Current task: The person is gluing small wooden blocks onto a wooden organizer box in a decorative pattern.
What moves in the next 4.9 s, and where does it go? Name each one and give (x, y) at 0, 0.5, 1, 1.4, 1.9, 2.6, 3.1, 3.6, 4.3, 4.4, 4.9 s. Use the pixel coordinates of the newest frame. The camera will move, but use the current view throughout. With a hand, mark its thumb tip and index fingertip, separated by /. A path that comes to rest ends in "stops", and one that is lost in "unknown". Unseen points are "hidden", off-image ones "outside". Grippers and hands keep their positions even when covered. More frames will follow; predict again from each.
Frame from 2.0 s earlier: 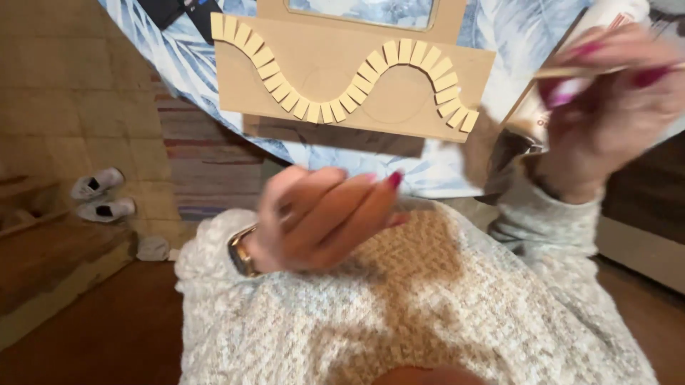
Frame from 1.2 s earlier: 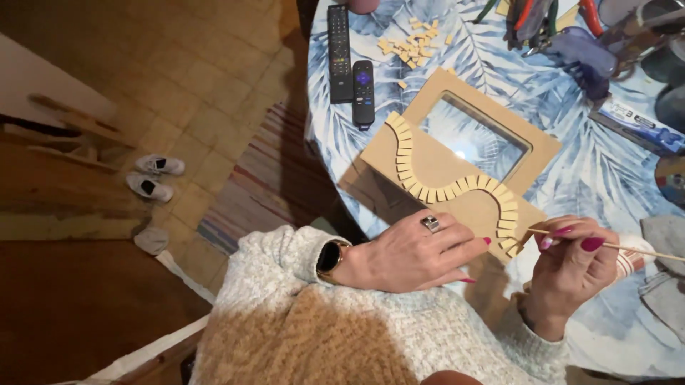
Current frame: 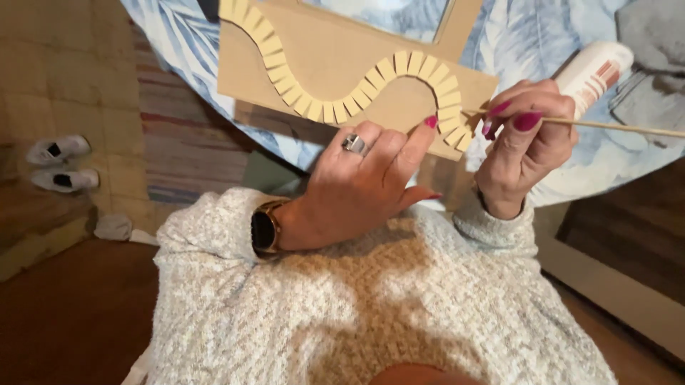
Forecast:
thin wooden skewer: (589, 124) (577, 131) (574, 140) (573, 143) (571, 143) (571, 146) (570, 148) (569, 149) stops
left hand: (440, 191)/(428, 122) (435, 190)/(426, 117) (432, 187)/(426, 120) (430, 187)/(427, 121) (428, 184)/(427, 119) (429, 184)/(427, 121) (428, 180)/(428, 120) stops
right hand: (527, 110)/(512, 103) (517, 121)/(505, 111) (517, 130)/(508, 116) (515, 131)/(506, 115) (511, 127)/(504, 115) stops

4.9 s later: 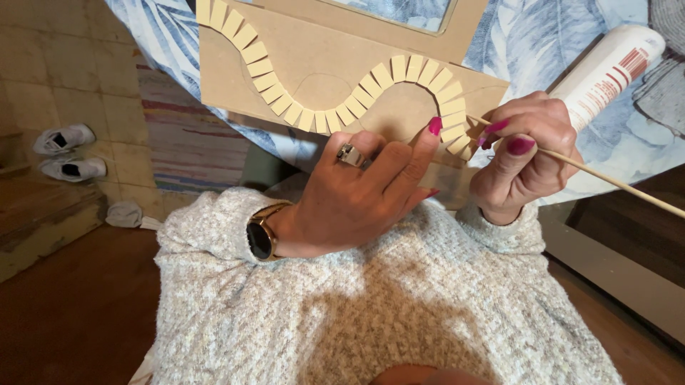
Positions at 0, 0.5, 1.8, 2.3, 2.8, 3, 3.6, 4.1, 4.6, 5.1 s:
left hand: (424, 189)/(429, 134) (424, 187)/(430, 132) (435, 192)/(442, 139) (433, 192)/(442, 141) (434, 192)/(443, 140) (433, 192)/(443, 141) (431, 193)/(442, 145) (432, 197)/(453, 157) stops
right hand: (521, 140)/(510, 124) (523, 142)/(510, 124) (536, 145)/(513, 133) (536, 143)/(513, 135) (535, 142)/(512, 133) (534, 144)/(512, 135) (539, 144)/(517, 137) (538, 146)/(513, 139) (536, 146)/(511, 138) (535, 151)/(510, 142)

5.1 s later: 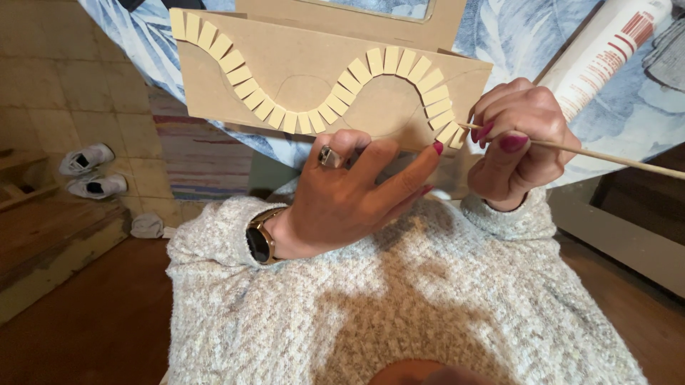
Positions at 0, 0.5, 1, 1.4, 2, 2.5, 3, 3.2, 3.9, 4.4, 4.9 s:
thin wooden skewer: (584, 152) (584, 148) (585, 144) (584, 145) (584, 147) (587, 148) (593, 144) (588, 147) (586, 145) (609, 225) (570, 210)
left hand: (426, 187)/(436, 147) (428, 187)/(436, 148) (422, 186)/(433, 147) (423, 187)/(437, 145) (423, 188)/(436, 146) (424, 186)/(440, 146) (434, 195)/(443, 159) (436, 199)/(444, 155) (433, 196)/(444, 153) (420, 222)/(427, 213) (425, 206)/(434, 184)
right hand: (521, 136)/(497, 128) (523, 133)/(500, 128) (524, 132)/(500, 123) (524, 129)/(499, 124) (526, 130)/(501, 123) (529, 131)/(503, 124) (538, 134)/(511, 122) (534, 134)/(504, 126) (536, 122)/(515, 116) (576, 120)/(568, 99) (479, 123)/(512, 97)

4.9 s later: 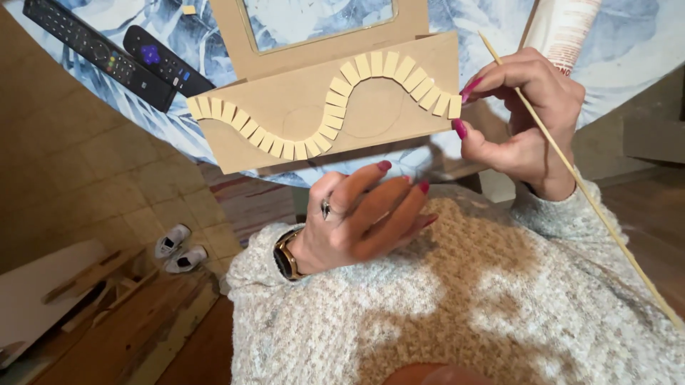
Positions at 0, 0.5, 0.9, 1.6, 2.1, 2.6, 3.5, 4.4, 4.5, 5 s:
thin wooden skewer: (579, 180) (571, 185) (568, 189) (567, 193) (576, 196) (520, 190) (497, 224) (546, 208) (670, 250) (620, 81)
left hand: (422, 210)/(418, 190) (421, 195)/(420, 159) (421, 195)/(417, 162) (417, 203)/(416, 164) (416, 204)/(415, 167) (418, 200)/(410, 155) (422, 197)/(411, 150) (419, 196)/(400, 150) (407, 198)/(383, 157) (388, 212)/(395, 196)
right hand: (458, 118)/(481, 85) (451, 127)/(473, 91) (450, 130)/(472, 95) (449, 127)/(473, 96) (469, 124)/(483, 97) (504, 124)/(493, 87) (457, 187)/(464, 113) (522, 142)/(517, 55) (589, 119)/(563, 36) (646, 71)/(564, 81)

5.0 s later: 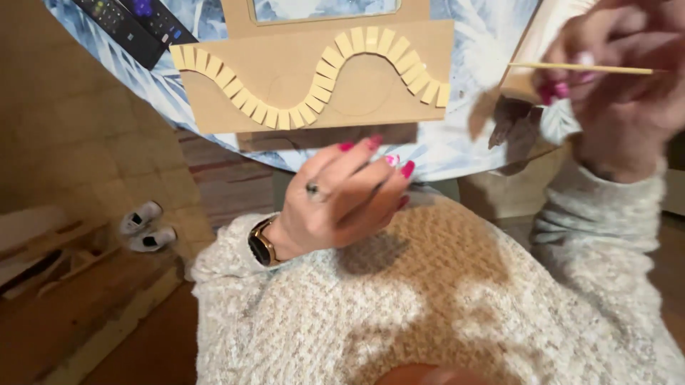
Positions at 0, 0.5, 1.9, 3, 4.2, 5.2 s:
thin wooden skewer: (637, 71) (626, 149) (564, 38) (644, 141) (572, 166) (571, 150)
left hand: (393, 190)/(403, 172) (419, 175)/(412, 138) (418, 173)/(411, 135) (410, 172)/(410, 135) (415, 176)/(426, 132) (418, 176)/(429, 134)
right hand: (666, 59)/(581, 70) (566, 148)/(557, 151) (465, 98)/(470, 94) (584, 148)/(545, 116) (503, 158)/(467, 150) (471, 154)/(452, 153)

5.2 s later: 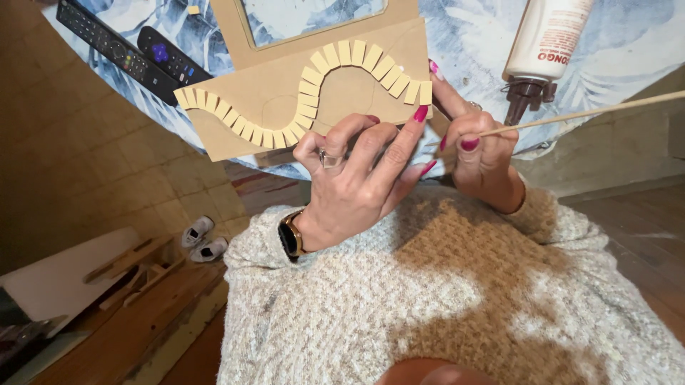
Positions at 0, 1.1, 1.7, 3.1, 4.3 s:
thin wooden skewer: (578, 115) (582, 103) (580, 55) (545, 38) (540, 45)
left hand: (415, 163)/(415, 118) (415, 167)/(415, 121) (406, 164)/(396, 130) (416, 166)/(398, 119) (396, 154)/(385, 118)
right hand: (467, 133)/(453, 134) (480, 128)/(459, 127) (515, 60)/(503, 51) (503, 58)/(485, 59) (502, 62)/(481, 58)

